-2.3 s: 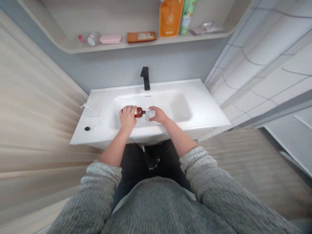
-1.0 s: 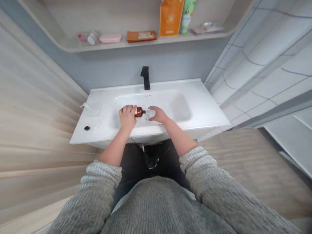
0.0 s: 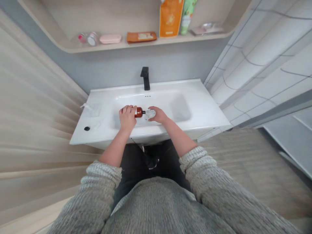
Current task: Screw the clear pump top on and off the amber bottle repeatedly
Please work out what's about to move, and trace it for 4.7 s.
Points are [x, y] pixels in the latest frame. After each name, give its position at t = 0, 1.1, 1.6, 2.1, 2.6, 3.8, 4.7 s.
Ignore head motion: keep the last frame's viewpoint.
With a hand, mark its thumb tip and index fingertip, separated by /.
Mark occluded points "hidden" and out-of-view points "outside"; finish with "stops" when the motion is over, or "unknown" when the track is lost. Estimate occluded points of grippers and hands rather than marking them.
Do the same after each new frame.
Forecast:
amber bottle: [136, 112] [133, 111] [134, 110] [133, 110] [145, 128] [163, 154] [157, 185]
clear square bottle: [151, 114] [172, 104] [212, 108] [211, 109] [207, 109] stops
clear pump top with tube: [97, 125] [97, 125] [97, 125] [97, 125] [97, 125] [123, 135] [148, 153]
left hand: [134, 115]/[137, 106] [140, 116]/[133, 107] [140, 116]/[132, 107] [139, 115]/[131, 106] [154, 131]/[148, 121] [125, 140]/[125, 131] [151, 158]/[157, 158]
right hand: [148, 121]/[147, 109] [168, 108]/[176, 99] [207, 109]/[220, 104] [207, 107]/[224, 101] [142, 133]/[147, 114] [154, 150]/[161, 130] [147, 166]/[151, 142]

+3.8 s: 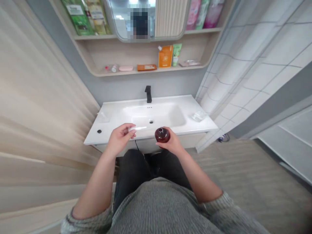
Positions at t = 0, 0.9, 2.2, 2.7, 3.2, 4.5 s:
amber bottle: [162, 135] [157, 144] [142, 132] [107, 123] [104, 122] [105, 123]
clear pump top with tube: [133, 129] [152, 140] [98, 127] [78, 132] [87, 130] [131, 125]
left hand: [136, 130]/[135, 127] [154, 142]/[158, 143] [98, 125]/[98, 126] [74, 132]/[76, 134] [84, 130]/[85, 132] [131, 124]/[130, 125]
right hand: [156, 143]/[161, 129] [150, 155]/[153, 136] [136, 139]/[141, 125] [101, 129]/[107, 117] [102, 130]/[109, 115] [194, 117]/[205, 111]

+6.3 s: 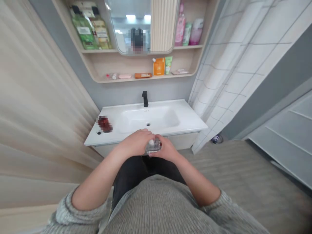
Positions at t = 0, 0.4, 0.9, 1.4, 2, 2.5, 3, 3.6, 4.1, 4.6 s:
clear square bottle: [154, 146] [153, 146] [154, 144] [154, 143] [154, 141] [154, 145] [155, 147] [167, 131] [192, 116] hidden
clear pump top with tube: [151, 142] [151, 140] [151, 137] [153, 138] [151, 134] [152, 141] [152, 143] [168, 128] [195, 114] hidden
left hand: [149, 145]/[154, 143] [153, 142]/[149, 140] [152, 139]/[149, 137] [151, 143]/[153, 140] [154, 138]/[152, 133] [151, 144]/[155, 143] [153, 145]/[154, 144] [142, 132]/[143, 126] [136, 130]/[134, 128] [136, 130]/[133, 130]
right hand: [149, 155]/[151, 139] [149, 154]/[150, 138] [149, 152]/[151, 137] [150, 152]/[151, 138] [149, 150]/[151, 136] [150, 153]/[151, 139] [151, 157]/[151, 141] [164, 137]/[169, 127] [189, 117]/[198, 114] unknown

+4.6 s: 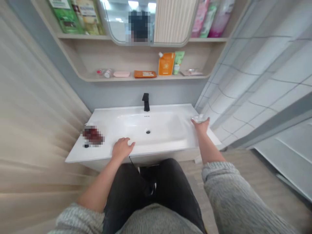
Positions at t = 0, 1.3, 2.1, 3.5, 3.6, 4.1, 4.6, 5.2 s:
clear square bottle: hidden [97, 127] hidden [142, 135] [142, 135] [143, 137] [145, 137] [145, 136]
left hand: [133, 142]/[130, 140] [124, 132]/[124, 129] [97, 112]/[89, 116] [138, 132]/[138, 131] [138, 133]/[138, 132] [141, 135]/[141, 133] [143, 132]/[142, 131] [144, 133]/[141, 127]

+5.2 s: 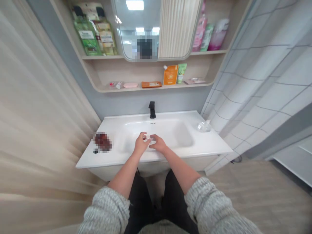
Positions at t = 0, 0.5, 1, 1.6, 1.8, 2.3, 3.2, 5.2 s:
left hand: [150, 139]/[147, 133] [151, 139]/[148, 133] [150, 139]/[148, 134] [150, 139]/[149, 134] [150, 139]/[149, 133] [149, 139]/[149, 134] [148, 137]/[146, 135] [101, 141]/[95, 143]

